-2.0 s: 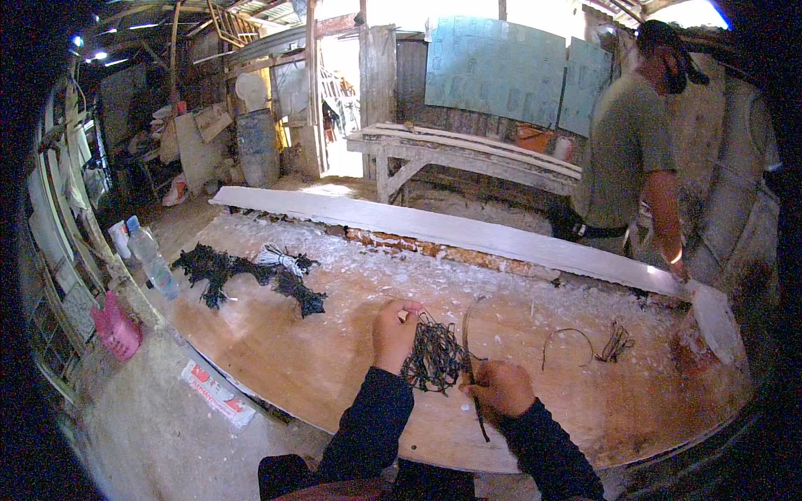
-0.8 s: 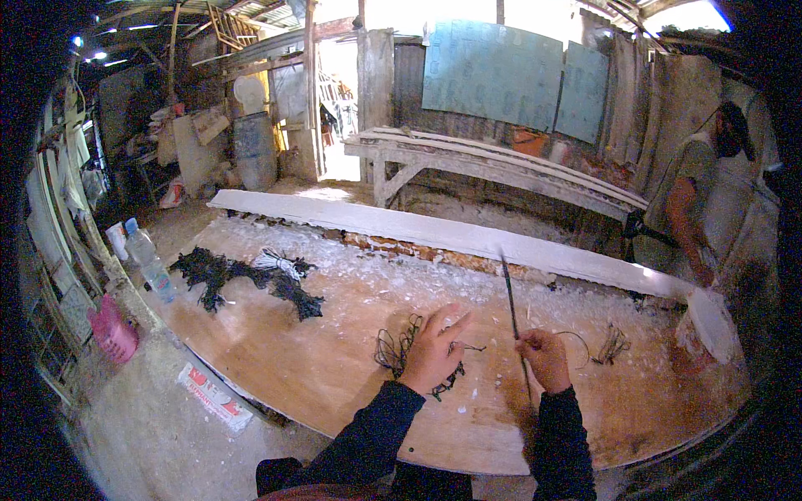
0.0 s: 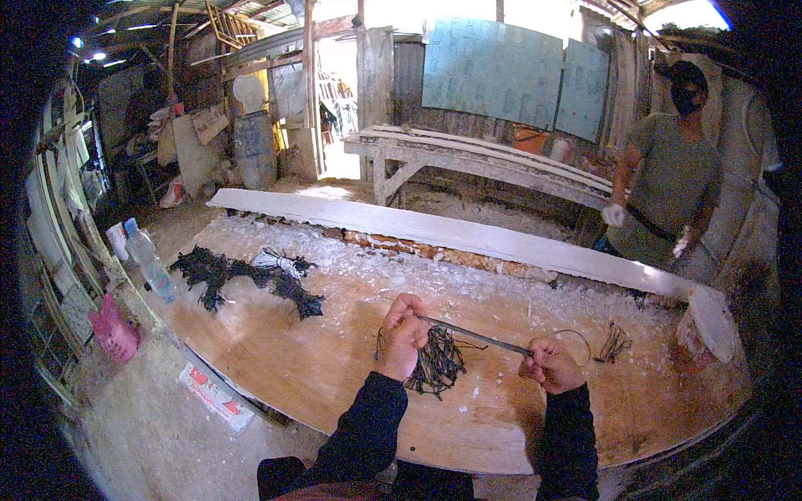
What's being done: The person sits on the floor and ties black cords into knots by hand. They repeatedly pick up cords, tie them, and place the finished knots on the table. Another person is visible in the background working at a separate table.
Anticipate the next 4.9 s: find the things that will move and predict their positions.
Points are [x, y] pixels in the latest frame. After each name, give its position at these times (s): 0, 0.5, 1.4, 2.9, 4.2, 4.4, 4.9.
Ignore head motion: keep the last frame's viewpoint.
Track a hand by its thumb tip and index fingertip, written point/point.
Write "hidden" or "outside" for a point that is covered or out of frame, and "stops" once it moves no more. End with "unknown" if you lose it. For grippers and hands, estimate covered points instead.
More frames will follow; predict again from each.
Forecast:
flat black cord: [476, 336] [519, 318] [532, 272] [510, 304] [508, 305] [513, 294] [503, 304]
left hand: [425, 319]/[420, 303] [454, 329]/[454, 330] [514, 337]/[515, 341] stops
right hand: [540, 354]/[536, 362] [590, 323]/[582, 306] [541, 332]/[544, 333] [517, 354]/[522, 350] [522, 347]/[523, 342] stops

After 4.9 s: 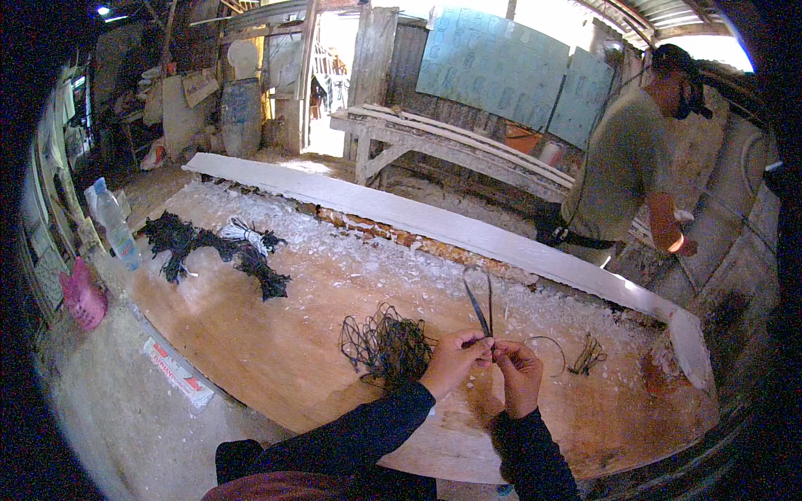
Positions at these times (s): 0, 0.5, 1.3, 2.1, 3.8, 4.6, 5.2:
flat black cord: [481, 304] [460, 304] [461, 309] [463, 307] [509, 304] [520, 312] [522, 311]

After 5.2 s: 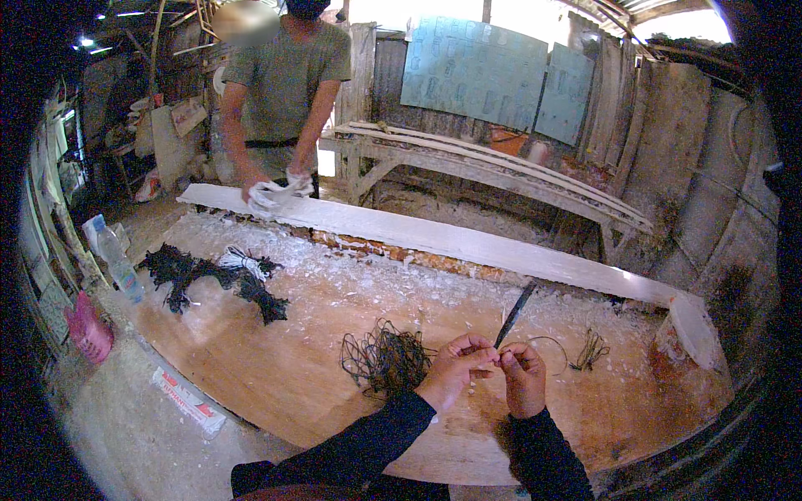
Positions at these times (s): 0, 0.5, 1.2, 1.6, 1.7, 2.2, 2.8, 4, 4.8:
flat black cord: [515, 314] [515, 332] [522, 338] [493, 359] [495, 362] [501, 356] [512, 364] [495, 384] [496, 384]
left hand: [489, 352]/[489, 350] [495, 358]/[491, 345] [491, 361]/[491, 350] [495, 364]/[497, 355] [495, 366]/[497, 356] [494, 360]/[487, 339] [490, 356]/[487, 325] [492, 356]/[484, 343] [492, 358]/[494, 351]

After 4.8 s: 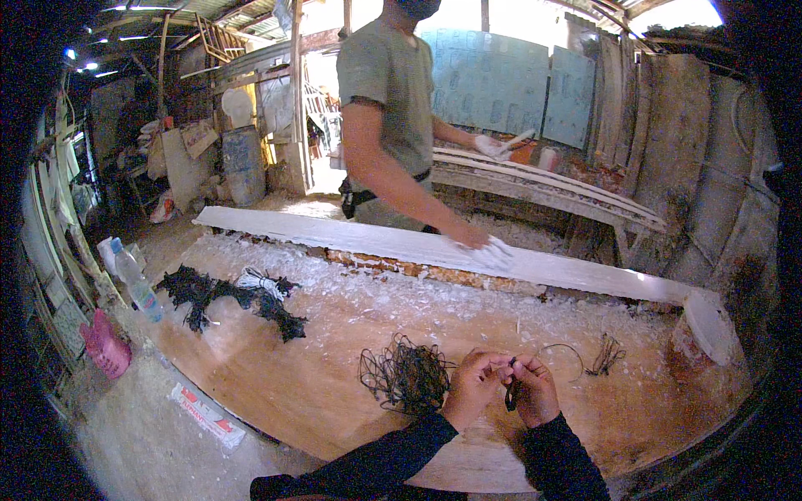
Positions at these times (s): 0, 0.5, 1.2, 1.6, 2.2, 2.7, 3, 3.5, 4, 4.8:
flat black cord: [511, 392] [514, 388] [517, 392] [516, 398] [521, 400] [522, 401] [520, 407] [514, 391] [518, 369] [511, 358]
left hand: [507, 367]/[508, 360] [510, 369]/[508, 361] [509, 368]/[510, 365] [505, 366]/[505, 367] [501, 360]/[500, 356] [508, 374]/[510, 368] [507, 381]/[505, 380] [495, 356]/[495, 360] [503, 364]/[508, 347] [487, 354]/[486, 353]
right hand: [518, 364]/[515, 364] [515, 367]/[515, 367] [512, 368]/[513, 366] [512, 369]/[512, 368] [519, 368]/[532, 365] [513, 371]/[524, 369] [518, 382]/[530, 374] [522, 366]/[511, 361] [509, 371]/[507, 368] [542, 365]/[537, 358]

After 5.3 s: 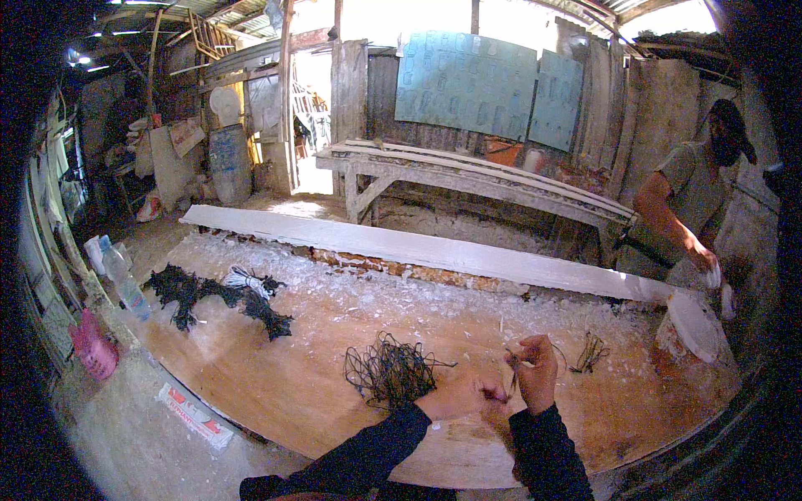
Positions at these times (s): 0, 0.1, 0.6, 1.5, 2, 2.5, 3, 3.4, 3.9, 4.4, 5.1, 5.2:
flat black cord: [514, 374] [520, 378] [476, 348] [491, 359] [507, 367] [442, 368] [471, 362] [520, 374] [472, 345] [465, 367] [501, 352] [499, 351]
left hand: [507, 408]/[502, 403] [509, 418]/[505, 412] [454, 340]/[452, 335] [475, 362]/[473, 358] [497, 384]/[492, 378] [444, 332]/[441, 331] [459, 349]/[460, 345] [510, 403]/[505, 399] [453, 336]/[445, 332] [455, 342]/[451, 338] [479, 363]/[473, 363] [470, 352]/[465, 352]
right hand: [512, 359]/[523, 343] [521, 353]/[531, 338] [500, 364]/[504, 359] [496, 370]/[506, 366] [529, 345]/[534, 338] [450, 413]/[447, 400] [475, 390]/[480, 387] [535, 345]/[538, 341] [498, 370]/[504, 365] [474, 403]/[477, 393] [526, 350]/[532, 344] [521, 354]/[527, 349]

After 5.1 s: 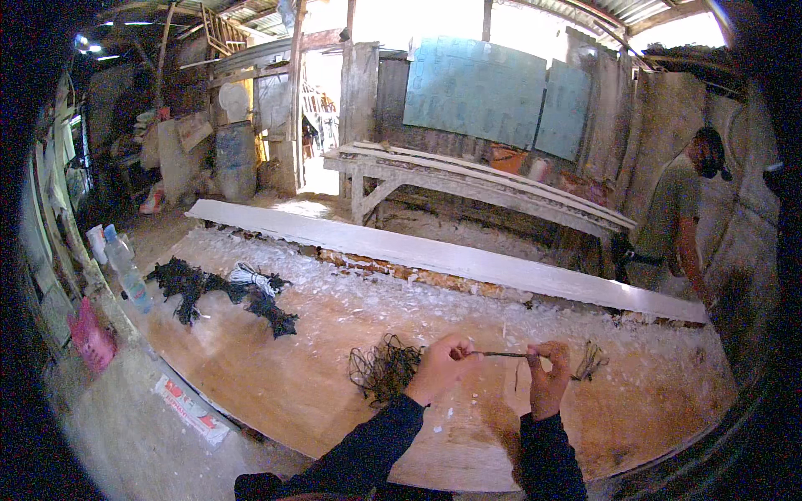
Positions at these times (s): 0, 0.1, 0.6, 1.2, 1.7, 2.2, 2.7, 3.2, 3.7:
flat black cord: [504, 354] [502, 353] [463, 365] [516, 372] [478, 352] [477, 362] [516, 371] [459, 361] [482, 360]
left hand: [482, 364]/[475, 364] [473, 353]/[468, 353] [449, 333]/[447, 331] [493, 404]/[488, 401] [457, 336]/[450, 337] [463, 345]/[459, 343] [501, 400]/[497, 396] [450, 332]/[444, 331] [464, 353]/[463, 350]
right hand: [529, 353]/[534, 348] [523, 357]/[529, 352] [479, 398]/[474, 387] [528, 350]/[537, 341] [496, 374]/[501, 369] [488, 387]/[493, 382] [528, 348]/[531, 345] [473, 395]/[474, 385] [488, 381]/[499, 379]

